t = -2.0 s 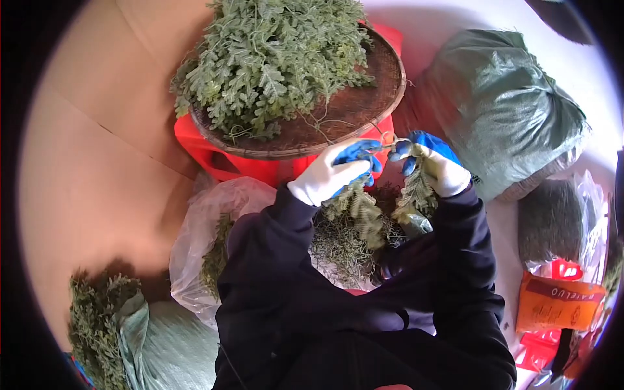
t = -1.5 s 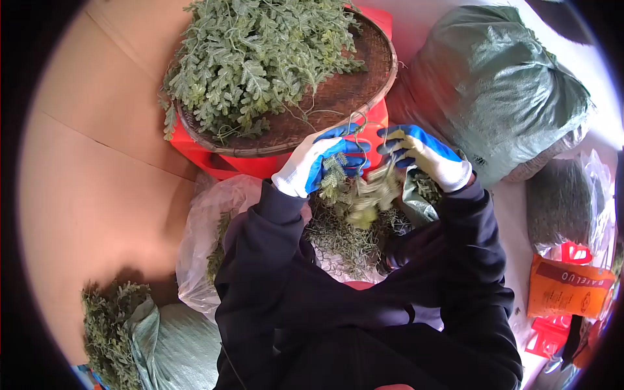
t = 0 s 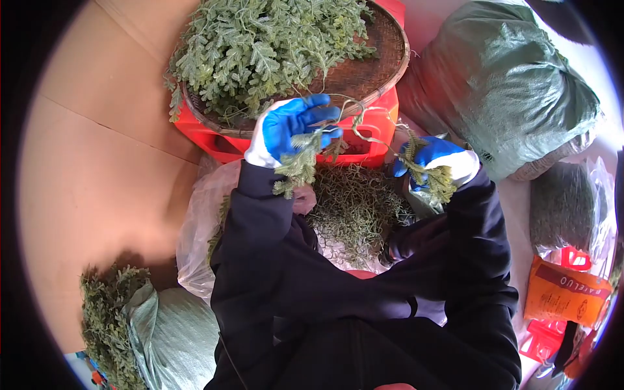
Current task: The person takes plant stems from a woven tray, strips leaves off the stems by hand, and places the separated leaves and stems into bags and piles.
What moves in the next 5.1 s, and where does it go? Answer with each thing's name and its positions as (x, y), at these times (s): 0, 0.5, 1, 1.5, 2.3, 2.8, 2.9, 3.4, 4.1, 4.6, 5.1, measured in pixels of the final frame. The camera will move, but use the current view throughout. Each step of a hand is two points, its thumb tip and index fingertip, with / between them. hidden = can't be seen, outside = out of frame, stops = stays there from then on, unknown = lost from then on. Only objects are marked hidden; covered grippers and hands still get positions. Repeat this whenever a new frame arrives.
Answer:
tangled leafy sprigs: (361, 146) (376, 149) (397, 163) (409, 183) (226, 206) hidden hidden hidden hidden hidden hidden
thin stem with a few leaves: hidden hidden hidden hidden hidden hidden hidden (318, 154) (303, 141) (309, 158) (333, 169)
left hand: (297, 100)/(327, 98) (323, 118)/(348, 132) (364, 182)/(384, 170) (352, 192)/(353, 197) (376, 176)/(373, 173) (337, 127)/(350, 132) (330, 118)/(343, 121) (369, 119)/(376, 117) (252, 100)/(264, 108) (272, 97)/(284, 105) (314, 106)/(327, 117)
right hand: (427, 162)/(415, 171) (455, 149)/(446, 165) (469, 143)/(459, 158) (467, 181)/(449, 183) (225, 212)/(223, 208) (188, 230)/(179, 220) (226, 193)/(223, 184) (371, 148)/(379, 126) (371, 218)/(366, 214) (432, 158)/(425, 152) (459, 166)/(467, 164)

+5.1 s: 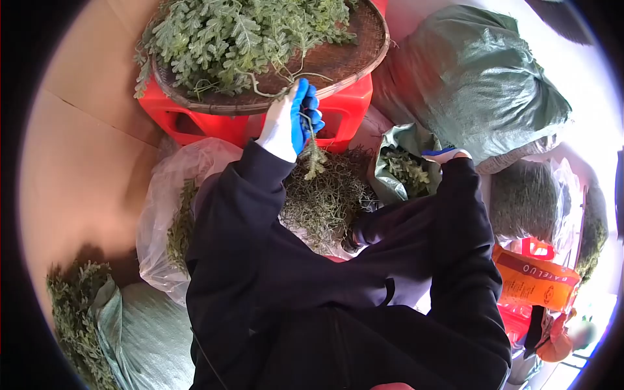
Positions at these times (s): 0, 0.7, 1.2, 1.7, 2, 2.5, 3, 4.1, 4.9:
thin stem with a few leaves: (312, 146) (327, 132) (294, 89) (345, 143) hidden hidden hidden hidden hidden
long wiry stem with leafy tips: (297, 73) (297, 73) (297, 73) (297, 73) (297, 73) (297, 73) (292, 79) (385, 108) (364, 110)
left hand: (298, 80)/(310, 92) (296, 81)/(305, 93) (304, 83)/(308, 92) (337, 156)/(333, 141) (328, 175)/(328, 149) (326, 96)/(296, 80) (306, 91)/(298, 92) (367, 150)/(356, 114) (353, 124)/(327, 79)
right hand: (428, 154)/(435, 152) (354, 169)/(356, 182) (419, 145)/(426, 142) (414, 154)/(421, 152) (417, 153)/(418, 152) (389, 154)/(384, 146) (388, 170)/(391, 166) (382, 120)/(374, 114) (350, 143)/(344, 131)

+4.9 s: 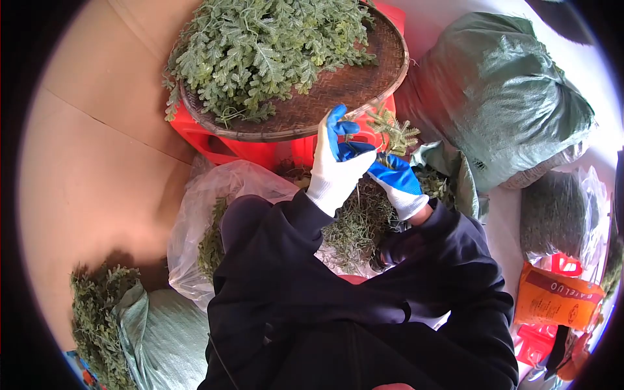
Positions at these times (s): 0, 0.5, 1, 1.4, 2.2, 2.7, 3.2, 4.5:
long wiry stem with leafy tips: (382, 136) (354, 160) (367, 186) (382, 199) (319, 221) (345, 211) (360, 209) (411, 217)
left hand: (370, 154)/(342, 110) (340, 150)/(331, 103) (372, 172)/(376, 152) (378, 215)/(382, 200) (366, 173)/(369, 186) (368, 143)/(385, 155) (365, 145)/(381, 148) (406, 235)/(396, 223)
right hand: (370, 170)/(365, 158) (425, 141)/(430, 130) (382, 199)/(374, 148) (405, 210)/(395, 211) (447, 192)/(446, 196) (449, 186)/(456, 183) (453, 169)/(460, 173) (442, 127)/(440, 129)

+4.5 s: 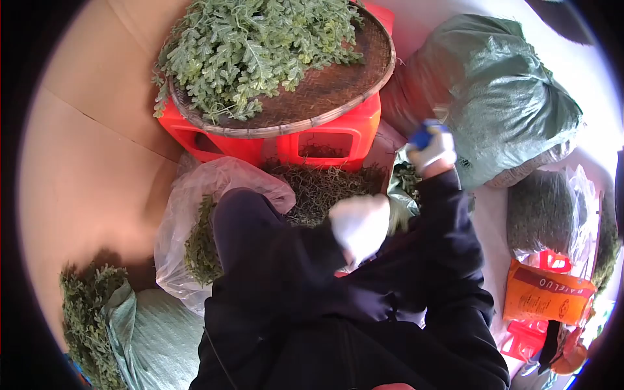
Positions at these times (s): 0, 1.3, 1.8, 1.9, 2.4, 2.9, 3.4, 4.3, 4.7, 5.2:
knotted leafy sprigs: hidden hidden (263, 42) (263, 42) (325, 104) (358, 126) (363, 134) (359, 150) (363, 173) (369, 178)
left hand: (391, 228)/(381, 217) (263, 88)/(247, 72) (271, 65)/(255, 51) (269, 50)/(249, 30) (385, 187)/(386, 174) (358, 140)/(348, 114) (353, 135)/(333, 90) (353, 163)/(357, 139) (362, 162)/(363, 152) (367, 149)/(375, 149)
right hand: (427, 123)/(425, 126) (367, 211)/(359, 197) (364, 206)/(360, 192) (363, 207)/(359, 194) (388, 120)/(358, 125) (368, 174)/(361, 150) (377, 166)/(361, 154) (378, 153)/(373, 150) (386, 170)/(385, 157) (381, 162)/(373, 158)

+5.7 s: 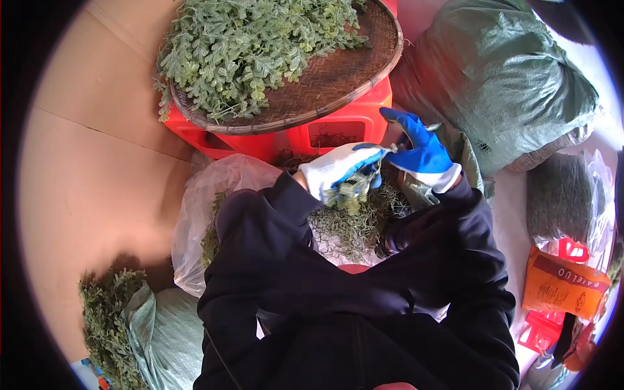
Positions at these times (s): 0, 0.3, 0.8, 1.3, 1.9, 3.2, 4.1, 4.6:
knotted leafy sprigs: (375, 174) (365, 198) (361, 190) (389, 187) (494, 197) (440, 183) (454, 160) (416, 277)
left hand: (380, 148)/(387, 161) (375, 184)/(387, 188) (321, 191)/(314, 194) (323, 209)/(324, 195) (443, 144)/(440, 143) (442, 176)/(435, 131) (448, 198)/(442, 151) (392, 309)/(395, 268)
right hand: (387, 156)/(388, 115) (382, 209)/(345, 153) (407, 217)/(391, 214) (442, 199)/(443, 203) (499, 175)/(482, 172) (453, 146)/(434, 139) (468, 140)/(456, 142) (496, 149)/(493, 150)

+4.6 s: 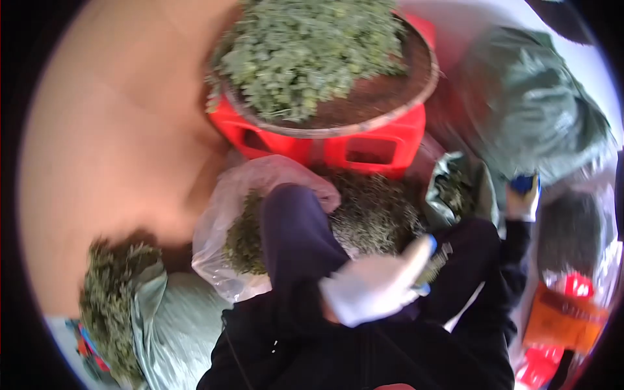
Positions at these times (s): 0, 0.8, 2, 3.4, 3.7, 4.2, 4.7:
green fern-like sprig: hidden hidden hidden hidden (350, 77) (335, 78) (415, 97)
left hand: (411, 292)/(417, 257) (235, 176)/(224, 169) (370, 190)/(360, 185) (386, 202)/(380, 196) (402, 208)/(399, 203) (398, 204)/(393, 195) (373, 116)/(369, 119)
right hand: (510, 174)/(508, 176) (411, 229)/(399, 212) (442, 164)/(432, 155) (460, 108)/(462, 102) (366, 98)/(362, 73) (343, 88)/(351, 83) (423, 78)/(412, 79)

